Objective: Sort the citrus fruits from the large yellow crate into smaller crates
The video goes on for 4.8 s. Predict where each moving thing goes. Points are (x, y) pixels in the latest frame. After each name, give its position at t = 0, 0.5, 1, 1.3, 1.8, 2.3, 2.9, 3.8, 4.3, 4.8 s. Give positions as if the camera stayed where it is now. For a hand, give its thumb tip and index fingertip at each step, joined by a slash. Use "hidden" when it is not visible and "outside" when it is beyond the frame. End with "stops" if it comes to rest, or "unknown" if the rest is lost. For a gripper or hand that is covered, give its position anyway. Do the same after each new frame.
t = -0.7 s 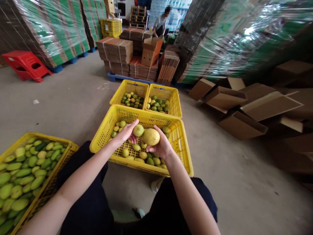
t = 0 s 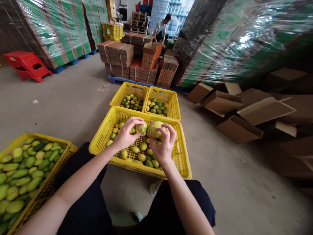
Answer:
small yellow-green lemon: (141, 127) (140, 123) (131, 126) (132, 125) (127, 125) (130, 129) (129, 127) (138, 94) hidden hidden
large yellow lemon: (156, 129) (155, 129) (157, 134) (153, 135) (155, 136) (156, 136) (156, 135) (163, 140) (144, 151) (156, 107)
left hand: (144, 133)/(144, 125) (136, 122)/(138, 117) (133, 119)/(136, 121) (131, 122)/(136, 120) (127, 118)/(131, 122) (130, 119)/(132, 121) (128, 120)/(134, 120) (125, 113)/(126, 114) (124, 151)/(123, 154) (124, 152)/(122, 154)
right hand: (153, 134)/(155, 129) (160, 126)/(159, 125) (160, 126)/(158, 126) (156, 128)/(152, 127) (157, 127)/(153, 128) (159, 127)/(158, 127) (159, 130)/(154, 125) (168, 136)/(166, 134) (146, 145)/(145, 146) (164, 110)/(160, 111)

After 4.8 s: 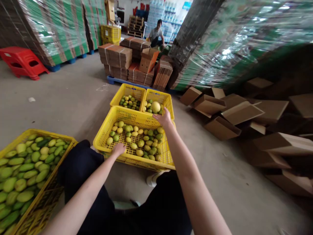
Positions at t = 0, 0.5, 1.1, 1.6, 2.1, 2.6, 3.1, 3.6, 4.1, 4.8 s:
oval yellow-green lemon: hidden hidden (126, 144) (131, 146) (130, 145) (129, 141) (142, 119) (144, 122) (147, 120) (147, 121)
large green citrus fruit: (116, 138) (116, 138) (116, 138) (116, 138) (117, 137) (137, 134) (163, 131) (157, 128) (160, 124) (159, 125)
left hand: (125, 146)/(124, 148) (125, 146)/(126, 149) (126, 148)/(127, 148) (132, 149)/(129, 143) (130, 149)/(128, 140) (131, 144)/(126, 138) (146, 123)/(141, 125) (145, 122)/(145, 118) (151, 126)/(150, 113) (149, 125)/(152, 116)
right hand: (162, 109)/(159, 110) (143, 140)/(145, 140) (131, 138)/(131, 139) (127, 139)/(129, 142) (115, 140)/(116, 134) (134, 137)/(135, 131) (169, 135)/(159, 129) (161, 123)/(152, 128) (162, 122)/(157, 121) (163, 122)/(157, 122)

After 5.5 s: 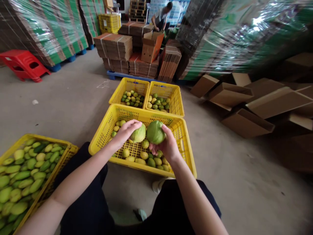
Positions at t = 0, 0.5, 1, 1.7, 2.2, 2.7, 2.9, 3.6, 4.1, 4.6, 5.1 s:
oval yellow-green lemon: (138, 133) (139, 120) (139, 122) (129, 123) (131, 125) (127, 124) (134, 126) (132, 126) (137, 127) (139, 128) (135, 129)
left hand: (142, 123)/(142, 126) (143, 128)/(140, 112) (144, 133)/(142, 118) (132, 115)/(133, 116) (129, 118)/(135, 115) (125, 116)/(133, 117) (132, 120)/(139, 119) (130, 118)/(139, 121) (135, 120)/(142, 120) (138, 118)/(144, 120) (132, 120)/(140, 122)
right hand: (162, 123)/(148, 137) (149, 133)/(154, 125) (148, 133)/(160, 118) (164, 123)/(156, 125) (159, 124)/(152, 126) (158, 126)/(151, 128) (158, 125)/(154, 127) (156, 125)/(154, 127) (158, 126)/(155, 127) (161, 127)/(159, 128) (164, 127)/(162, 126)

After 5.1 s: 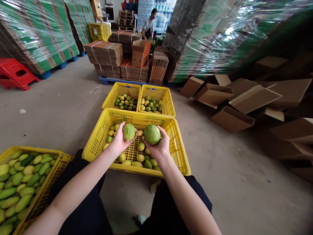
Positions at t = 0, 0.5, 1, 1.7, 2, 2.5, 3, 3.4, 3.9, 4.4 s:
large green citrus fruit: (152, 134) (146, 137) (146, 139) (149, 135) (146, 137) (149, 137) stops
left hand: (125, 123)/(133, 124) (123, 122)/(128, 125) (123, 120)/(127, 121) (126, 123)/(132, 122) (123, 122)/(128, 124) (124, 126)/(130, 123) (123, 123)/(129, 123) (123, 125)/(130, 122) (124, 122)/(129, 125) (127, 126)/(132, 124)
right hand: (156, 127)/(153, 127) (148, 129)/(145, 128) (146, 127)/(146, 127) (152, 126)/(151, 127) (149, 128)/(146, 128) (150, 133)/(149, 129) (149, 126)/(146, 128) (152, 127)/(149, 128) (150, 126)/(147, 128) (150, 129)/(145, 129)

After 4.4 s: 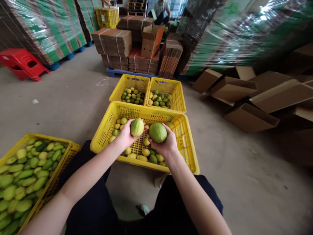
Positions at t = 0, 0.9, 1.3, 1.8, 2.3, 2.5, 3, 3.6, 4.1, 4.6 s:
oval yellow-green lemon: (137, 127) (139, 124) (139, 125) (143, 121) (144, 122) (144, 122) (143, 123) (141, 123) (142, 120) (139, 118)
large green citrus fruit: (158, 133) (156, 130) (155, 129) (164, 121) (160, 124) (160, 124) (161, 123) (156, 128) (159, 124) (156, 125)
left hand: (136, 120)/(141, 119) (135, 118)/(143, 119) (136, 118)/(142, 119) (148, 127)/(144, 114) (149, 128)/(148, 117) (150, 128)/(149, 116) (147, 123)/(144, 112) (140, 117)/(142, 118) (145, 130)/(146, 115) (138, 113)/(141, 111)
right hand: (160, 125)/(154, 124) (160, 125)/(154, 123) (160, 123)/(153, 122) (156, 125)/(167, 113) (157, 128)/(160, 117) (156, 127)/(161, 116) (154, 126)/(168, 116) (157, 120)/(152, 123) (153, 131)/(165, 120) (164, 123)/(162, 119)

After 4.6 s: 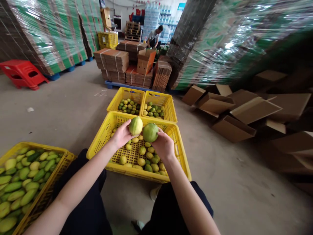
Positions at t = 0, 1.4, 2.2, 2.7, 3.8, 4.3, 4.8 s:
oval yellow-green lemon: (136, 126) (128, 129) stops
large green citrus fruit: (150, 133) (152, 136) (152, 137) (149, 138) stops
left hand: (134, 122)/(137, 120) (126, 123)/(132, 122) (126, 125)/(133, 122) (129, 121)/(132, 121) (128, 124)/(134, 123) (127, 125)/(131, 123) (126, 123)/(131, 124)
right hand: (157, 131)/(155, 127) (155, 127)/(153, 129) (155, 130)/(154, 130) (150, 129)/(151, 130) (152, 131)/(147, 130) (150, 136)/(150, 132) (151, 130)/(152, 131)

